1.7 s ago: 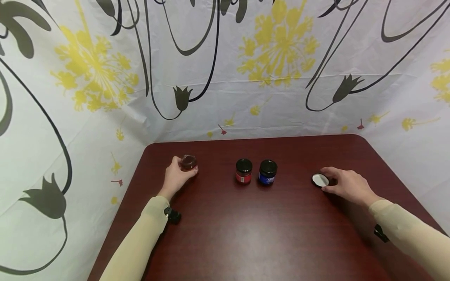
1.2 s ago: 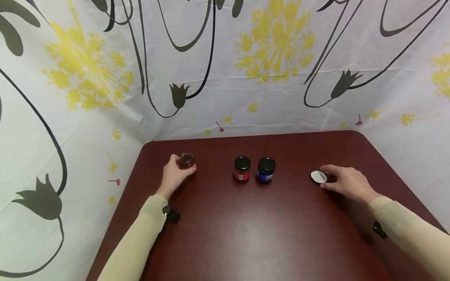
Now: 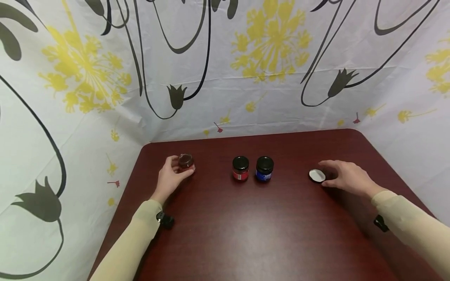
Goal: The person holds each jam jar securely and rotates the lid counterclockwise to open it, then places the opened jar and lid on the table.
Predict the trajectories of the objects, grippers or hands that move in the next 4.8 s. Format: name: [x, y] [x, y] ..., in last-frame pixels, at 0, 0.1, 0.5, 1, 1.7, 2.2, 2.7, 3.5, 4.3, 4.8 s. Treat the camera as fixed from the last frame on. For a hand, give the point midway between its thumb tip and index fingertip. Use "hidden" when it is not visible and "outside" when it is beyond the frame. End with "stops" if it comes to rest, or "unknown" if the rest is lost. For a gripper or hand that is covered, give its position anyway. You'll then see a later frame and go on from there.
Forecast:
left hand: [188, 164] [187, 163] [185, 163] [183, 162] [182, 163] [187, 162] [197, 164] [214, 168] [227, 169] [232, 169]
right hand: [324, 174] [325, 173] [325, 169] [325, 164] [318, 160] [317, 160] unknown

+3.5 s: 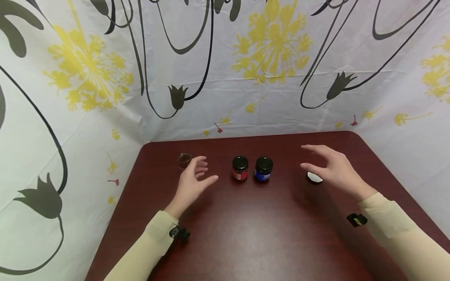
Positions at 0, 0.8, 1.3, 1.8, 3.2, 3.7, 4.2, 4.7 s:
left hand: [215, 168] [227, 168] [232, 169] [237, 167] [244, 168] stops
right hand: [308, 158] [304, 160] [304, 161] [305, 162] [301, 165] [295, 164] [291, 164] [287, 163]

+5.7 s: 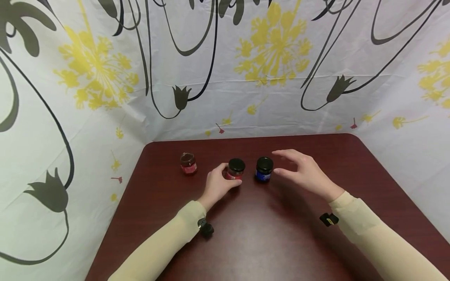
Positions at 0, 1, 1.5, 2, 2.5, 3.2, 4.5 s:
red-labeled jam jar with black lid: [235, 170] [233, 174] [235, 175] [236, 176] [236, 178] [239, 179] [244, 183]
left hand: [241, 172] [238, 176] [239, 177] [239, 178] [241, 179] [244, 181] [249, 186]
right hand: [280, 163] [270, 166] [268, 168] [263, 169] [261, 169] [258, 173] [256, 175]

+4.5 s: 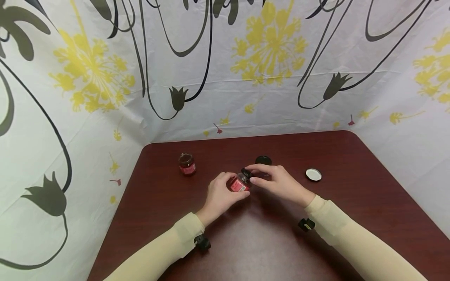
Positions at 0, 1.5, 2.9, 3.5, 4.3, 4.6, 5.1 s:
red-labeled jam jar with black lid: [242, 182] [245, 187] [245, 189] stops

